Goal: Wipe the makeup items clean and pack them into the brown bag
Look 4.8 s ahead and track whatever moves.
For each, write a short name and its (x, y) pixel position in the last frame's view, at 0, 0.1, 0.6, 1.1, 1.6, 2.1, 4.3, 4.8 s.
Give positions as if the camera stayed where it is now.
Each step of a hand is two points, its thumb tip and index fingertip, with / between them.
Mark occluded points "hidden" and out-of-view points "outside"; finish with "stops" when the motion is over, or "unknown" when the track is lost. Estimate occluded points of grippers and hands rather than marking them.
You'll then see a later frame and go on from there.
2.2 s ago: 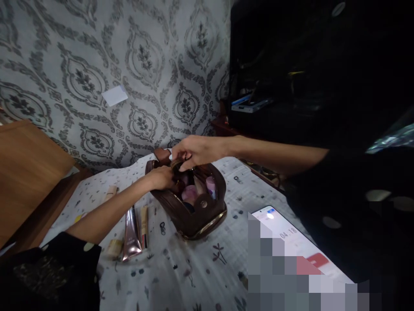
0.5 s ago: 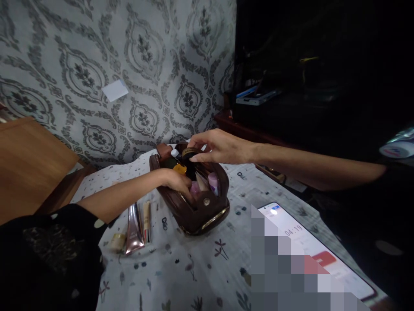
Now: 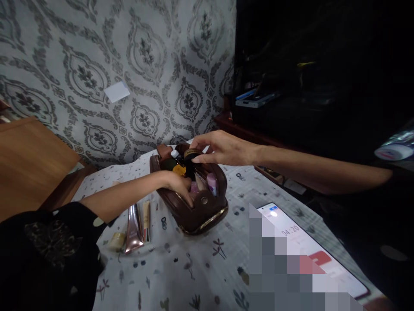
light blue cloth: hidden hidden (183, 196) (182, 193) (184, 192) (177, 182) hidden (161, 175)
small dark jar with black lid: (192, 156) (192, 157) (195, 157) (195, 157) (195, 158) (192, 157) (183, 146) (181, 147)
jar with navy blue lid: (193, 188) (194, 188) (193, 187) (192, 182) stops
left hand: (191, 209)/(193, 195) (190, 208)/(191, 193) (194, 201)/(197, 193) (192, 191)/(198, 173) (190, 188)/(192, 171) (189, 176)/(186, 165) unknown
right hand: (193, 160)/(190, 157) (193, 160)/(191, 158) (195, 161)/(194, 158) (196, 161)/(195, 159) (196, 162)/(195, 159) (193, 162)/(192, 159) (181, 151)/(179, 144) (180, 153)/(178, 144)

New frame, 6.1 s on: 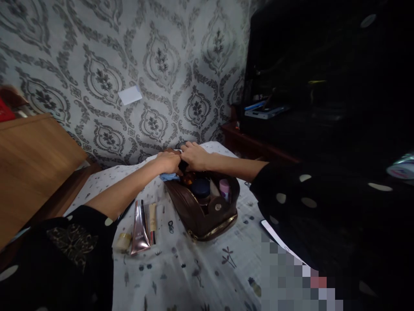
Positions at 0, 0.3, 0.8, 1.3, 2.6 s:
light blue cloth: (169, 176) (168, 176) (166, 176) (168, 175) (160, 212)
left hand: (182, 176)/(177, 168) (178, 174)/(177, 167) (174, 170)/(176, 167) (177, 166)/(171, 168) (175, 187)/(180, 185)
right hand: (186, 169)/(184, 160) (189, 166)/(186, 158) (185, 180)/(187, 182) (185, 178)/(187, 178) (197, 194)/(199, 194)

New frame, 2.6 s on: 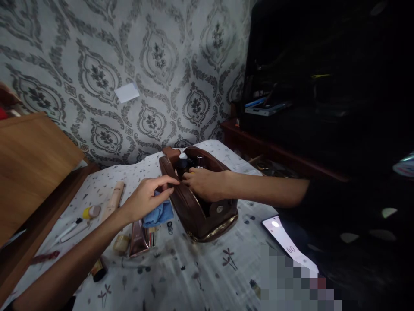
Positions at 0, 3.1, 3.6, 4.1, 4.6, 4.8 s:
light blue cloth: (158, 214) (131, 239) (132, 234) (88, 204) (95, 209) (98, 211)
small jar with pale gold lid: (122, 244) hidden hidden (139, 254) stops
left hand: (173, 188)/(178, 185) (129, 242)/(131, 231) (128, 243)/(127, 238) (85, 212)/(89, 201) (96, 207)/(92, 206) (102, 208)/(99, 200)
right hand: (197, 194)/(198, 194) (152, 289)/(158, 295) (122, 263)/(123, 253) (137, 266)/(133, 251) (141, 269)/(132, 251) (140, 263)/(135, 247)

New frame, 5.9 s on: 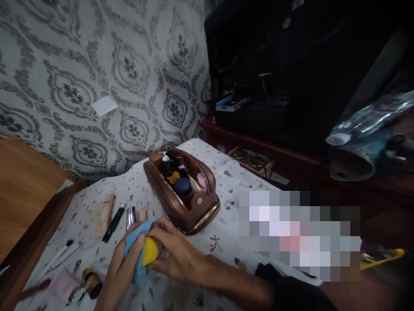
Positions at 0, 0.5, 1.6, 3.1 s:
light blue cloth: (137, 244) (140, 234) (146, 193) (164, 163)
jar with bright yellow lid: (151, 251) (151, 246) (154, 153) (182, 153)
left hand: (139, 234)/(142, 222) (142, 218)/(150, 213) (145, 197)/(156, 184) (164, 165)/(161, 162)
right hand: (145, 269)/(136, 241) (152, 247)/(147, 222) (148, 160)/(156, 150) (179, 157)/(181, 151)

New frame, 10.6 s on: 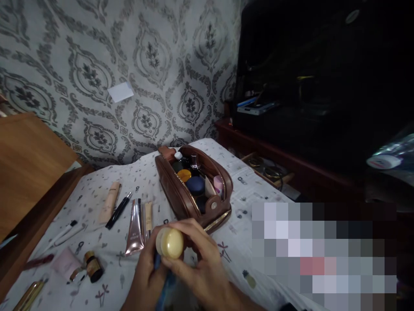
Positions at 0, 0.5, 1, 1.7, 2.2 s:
light blue cloth: (164, 281) (173, 213) (174, 212) (153, 271) hidden
small jar with pale gold lid: (170, 243) (211, 237) (192, 251) (173, 264) (156, 246)
left hand: (168, 250)/(168, 226) (173, 220)/(191, 197) (173, 219)/(190, 197) (147, 280)/(155, 263) (151, 240)/(154, 235)
right hand: (163, 259)/(167, 229) (206, 254)/(211, 220) unknown

